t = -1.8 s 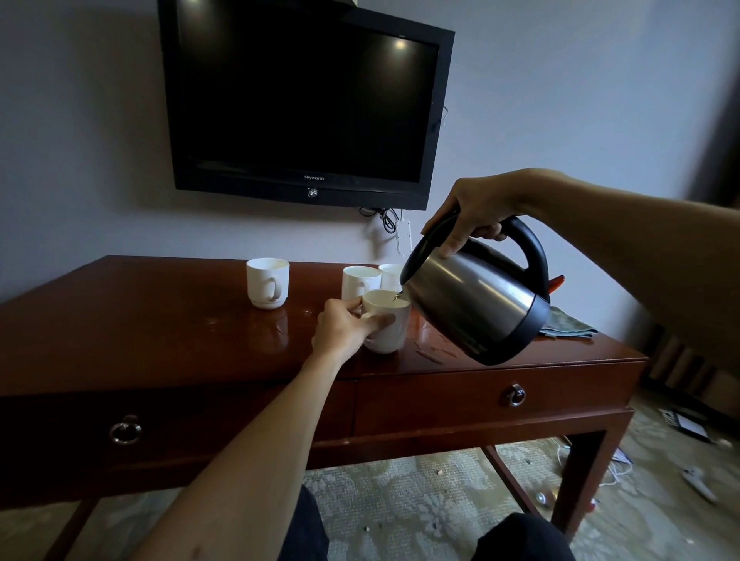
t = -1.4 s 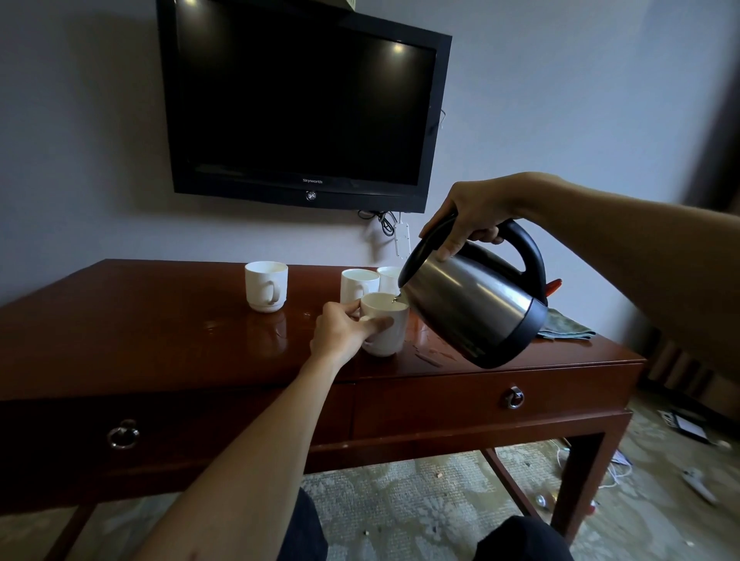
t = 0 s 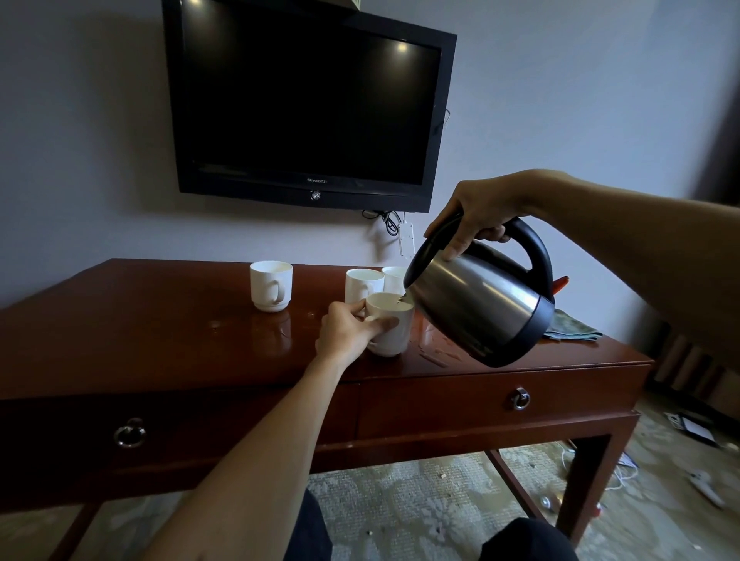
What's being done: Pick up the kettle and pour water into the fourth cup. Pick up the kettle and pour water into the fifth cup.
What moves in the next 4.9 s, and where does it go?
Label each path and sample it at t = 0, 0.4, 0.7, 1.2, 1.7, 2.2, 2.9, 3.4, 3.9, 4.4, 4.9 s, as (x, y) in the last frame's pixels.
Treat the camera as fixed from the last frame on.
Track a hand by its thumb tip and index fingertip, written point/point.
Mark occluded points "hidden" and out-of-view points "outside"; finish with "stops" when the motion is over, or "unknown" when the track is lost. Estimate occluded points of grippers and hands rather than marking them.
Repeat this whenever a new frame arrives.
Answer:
steel kettle with black handle: (480, 291) (479, 291) (479, 290) (478, 289) (476, 287) (477, 289) (477, 290) (481, 309) (464, 317) (458, 313) (456, 311)
white mug: (390, 325) (388, 325) (389, 325) (389, 324) (389, 325) (389, 325) (389, 325) (392, 322) (378, 320) (339, 307) (330, 293)
left hand: (404, 313)/(373, 303) (404, 315)/(375, 304) (401, 318)/(378, 306) (401, 317)/(379, 307) (404, 316)/(377, 302) (402, 315)/(376, 303) (404, 316)/(380, 302) (404, 316)/(384, 311) (388, 314)/(363, 310) (348, 300)/(321, 304) (339, 288)/(314, 291)
right hand: (446, 257)/(428, 240) (446, 258)/(429, 242) (447, 256)/(429, 239) (445, 255)/(427, 238) (441, 256)/(421, 237) (442, 256)/(425, 239) (443, 257)/(425, 239) (465, 267)/(451, 240) (481, 282)/(491, 251) (469, 278)/(482, 248) (469, 277)/(479, 248)

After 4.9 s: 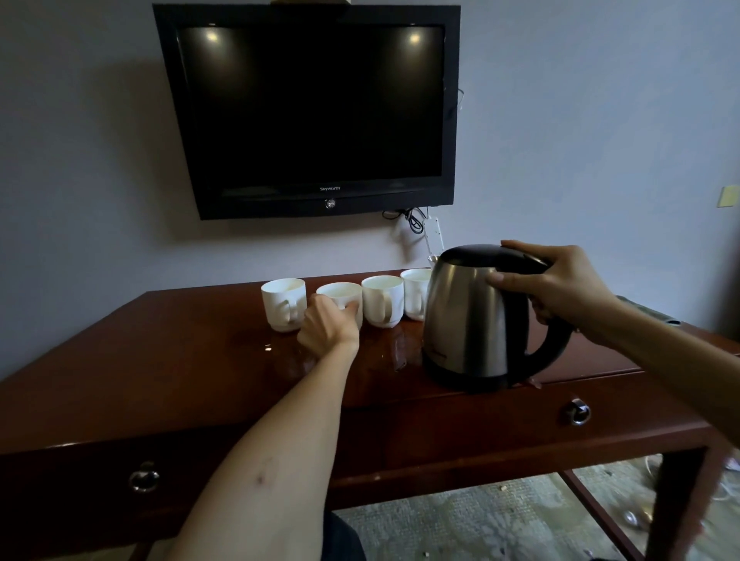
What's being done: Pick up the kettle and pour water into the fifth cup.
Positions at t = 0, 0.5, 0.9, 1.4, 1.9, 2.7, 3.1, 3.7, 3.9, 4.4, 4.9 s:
steel kettle with black handle: (481, 318) (481, 317) (478, 318) (479, 318) (493, 322) (528, 318) (521, 297) (517, 288) stops
white mug: (284, 304) (284, 304) (284, 300) (289, 318) (360, 342) (417, 339) stops
left hand: (352, 302)/(327, 307) (341, 291)/(316, 294) (317, 304)/(262, 295) (303, 309)/(268, 309) (372, 337)/(349, 330) (425, 337)/(401, 313) (426, 335)/(398, 311) (424, 336)/(397, 312) (427, 336)/(398, 313) (423, 336)/(399, 313) (428, 335)/(402, 319)
right hand: (491, 277)/(502, 240) (492, 277)/(503, 240) (491, 276)/(500, 240) (494, 279)/(504, 240) (503, 275)/(492, 240) (497, 267)/(474, 241) (480, 263)/(451, 238) (470, 255)/(438, 233) stops

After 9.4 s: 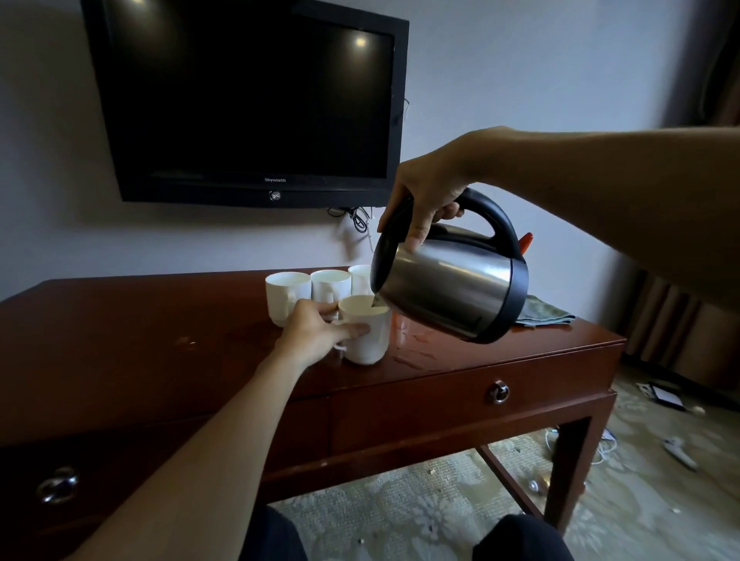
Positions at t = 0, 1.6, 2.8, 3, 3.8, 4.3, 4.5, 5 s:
steel kettle with black handle: (450, 273) (446, 273) (440, 272) (443, 271) (445, 254) (442, 255) stops
right hand: (407, 248)/(384, 231) (407, 248)/(383, 235) (400, 243)/(373, 229) (401, 241)/(375, 227) (400, 223)/(380, 212) (397, 228)/(376, 216) (395, 230)/(376, 218) (390, 233)/(374, 218)

